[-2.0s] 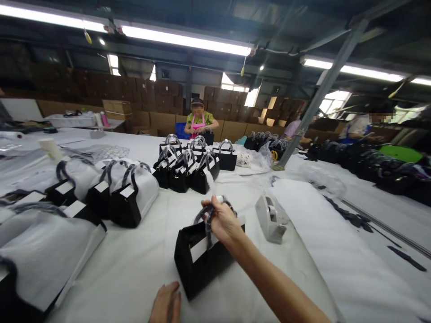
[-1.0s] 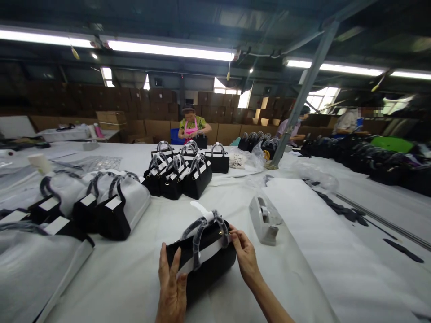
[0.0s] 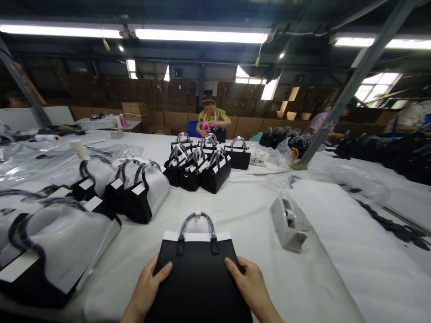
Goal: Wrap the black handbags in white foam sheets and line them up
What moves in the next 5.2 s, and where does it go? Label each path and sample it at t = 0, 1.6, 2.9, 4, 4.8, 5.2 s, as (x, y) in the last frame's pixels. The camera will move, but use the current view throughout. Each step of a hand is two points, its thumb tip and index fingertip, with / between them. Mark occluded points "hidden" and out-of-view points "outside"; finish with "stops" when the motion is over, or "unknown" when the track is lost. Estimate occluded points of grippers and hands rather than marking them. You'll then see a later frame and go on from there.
black handbag: (199, 280) (197, 269) stops
white foam sheet: (197, 214) (195, 198) (201, 224) (192, 221) (173, 242) (177, 250)
right hand: (227, 257)/(225, 267) (203, 193)/(202, 194) (214, 222)/(207, 221) unknown

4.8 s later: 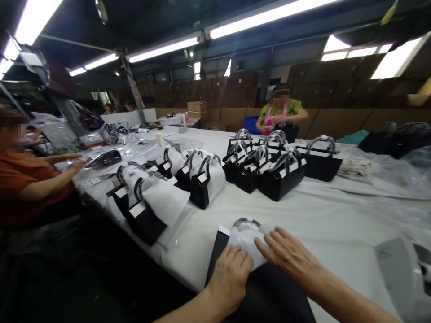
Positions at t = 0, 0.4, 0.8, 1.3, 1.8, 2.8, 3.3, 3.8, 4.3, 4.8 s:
black handbag: (257, 285) (257, 285) (257, 285) (257, 285) (257, 285) (259, 262) (257, 260) (261, 268) (266, 269) (266, 269)
white foam sheet: (248, 244) (255, 256) (254, 274) (254, 278) (253, 273) outside outside outside (256, 280) (265, 269)
left hand: (245, 268)/(254, 260) (241, 268)/(253, 264) (245, 313)/(250, 289) outside/(257, 294) outside/(257, 297) (258, 281)/(281, 276) (255, 264)/(282, 262) (267, 294)/(288, 274) (260, 270)/(270, 268) (257, 278)/(263, 277)

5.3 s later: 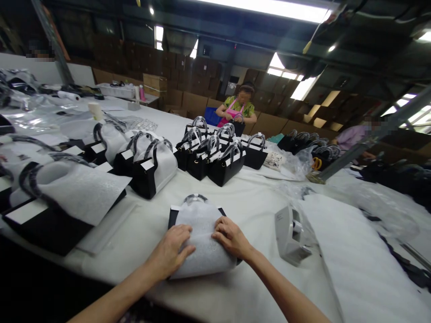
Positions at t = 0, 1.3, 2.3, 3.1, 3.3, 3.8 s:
white foam sheet: (202, 242) (199, 248) (203, 257) (199, 258) stops
left hand: (192, 247)/(193, 242) (192, 259)/(193, 256) (195, 252)/(195, 252) (195, 245)/(199, 231) (200, 241)/(206, 238) (200, 261)/(205, 266)
right hand: (214, 232)/(217, 236) (200, 236)/(196, 227) (192, 212)/(193, 216) (211, 280)/(213, 271) (211, 276)/(213, 273) (210, 272)/(212, 279)

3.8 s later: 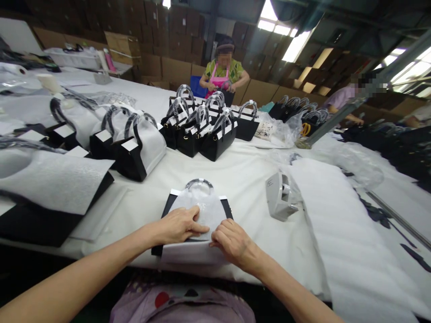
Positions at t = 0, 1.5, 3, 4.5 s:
left hand: (201, 231)/(207, 234) (177, 223)/(175, 232) (203, 259)/(204, 233) unknown
right hand: (212, 239)/(214, 243) (207, 225)/(209, 228) (206, 216)/(203, 215) (294, 201)/(295, 205)

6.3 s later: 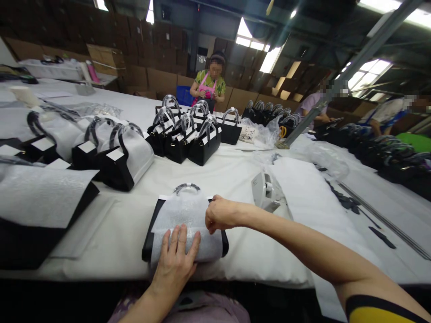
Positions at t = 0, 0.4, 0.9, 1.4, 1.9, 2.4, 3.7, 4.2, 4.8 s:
piece of clear tape: hidden hidden hidden hidden hidden hidden (275, 198) (278, 209) (274, 222)
left hand: (198, 259)/(200, 232) (196, 251)/(208, 233) (195, 251)/(207, 234) (175, 251)/(175, 221) (164, 247)/(164, 229) (161, 228)/(150, 219) unknown
right hand: (213, 230)/(213, 231) (202, 230)/(208, 223) (203, 193)/(201, 195) (186, 207)/(185, 215) (168, 232)/(172, 231) (168, 226)/(171, 220) (279, 194)/(278, 199) (280, 211)/(279, 216) (275, 220)/(275, 227)

